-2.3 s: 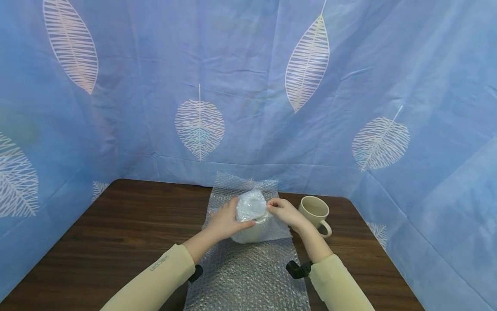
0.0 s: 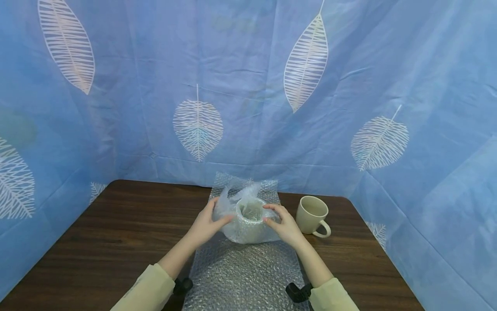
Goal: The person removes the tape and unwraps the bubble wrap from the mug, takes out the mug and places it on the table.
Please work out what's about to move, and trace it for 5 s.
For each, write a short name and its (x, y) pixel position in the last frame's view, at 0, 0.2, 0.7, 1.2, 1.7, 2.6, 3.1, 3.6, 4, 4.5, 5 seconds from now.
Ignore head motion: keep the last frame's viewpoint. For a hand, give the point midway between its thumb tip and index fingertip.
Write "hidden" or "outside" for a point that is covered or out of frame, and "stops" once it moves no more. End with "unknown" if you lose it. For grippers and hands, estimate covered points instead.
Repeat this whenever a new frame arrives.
left hand: (232, 205) (228, 207) (223, 212) (223, 217) (223, 219) (223, 227) (223, 232) stops
right hand: (269, 213) (269, 213) (274, 212) (276, 211) (277, 207) (283, 195) (283, 194) (284, 195) (286, 199) (281, 206) (280, 212)

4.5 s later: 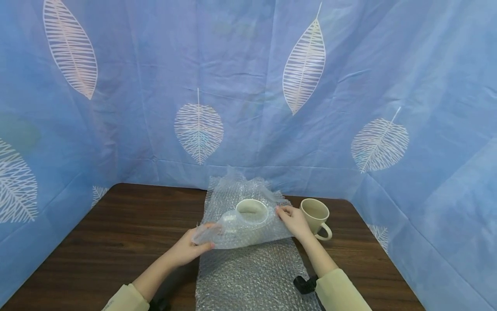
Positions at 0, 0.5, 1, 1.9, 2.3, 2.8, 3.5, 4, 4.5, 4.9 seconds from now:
clear bubble wrap sheet: (244, 218) (244, 218) (244, 220) (244, 227) (244, 233) (244, 236) (243, 241) (244, 244) stops
left hand: (224, 233) (224, 234) (223, 236) (216, 253) (207, 251) (209, 246) (217, 251) (218, 253) (218, 257) (218, 262)
right hand: (282, 208) (281, 214) (286, 223) (295, 246) (295, 252) (295, 249) (289, 257) (288, 258) (289, 264) (289, 269)

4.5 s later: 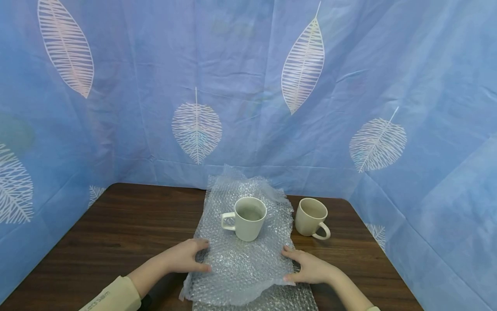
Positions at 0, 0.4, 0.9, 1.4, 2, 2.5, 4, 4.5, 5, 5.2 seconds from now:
right hand: (288, 263) (288, 268) (288, 270) (288, 271) (288, 271) (285, 256) (272, 217) (266, 214) (262, 214) (261, 214)

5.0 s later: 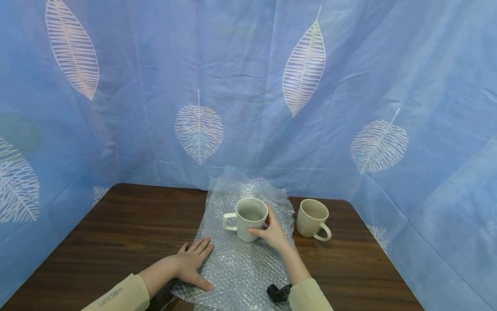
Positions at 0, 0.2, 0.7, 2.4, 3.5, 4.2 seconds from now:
white ceramic mug: (251, 219) (251, 219) (251, 219) (260, 220) (274, 219) (291, 214)
right hand: (263, 215) (262, 215) (261, 215) (270, 216) (284, 216) (301, 212)

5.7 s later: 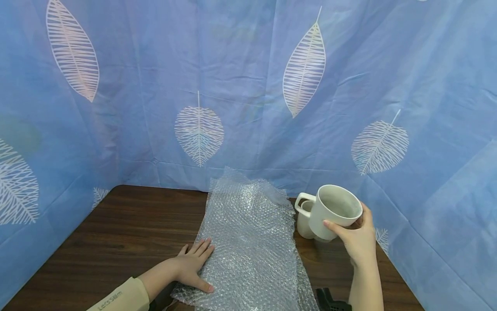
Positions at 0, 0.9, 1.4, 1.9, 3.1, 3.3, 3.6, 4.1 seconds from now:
white ceramic mug: (335, 213) (358, 214) (365, 216) (366, 220) (366, 232) (366, 234) (365, 235) (363, 238)
right hand: (346, 210) (368, 212) (375, 215) (376, 220) (377, 230) (377, 232) (376, 234) (374, 236)

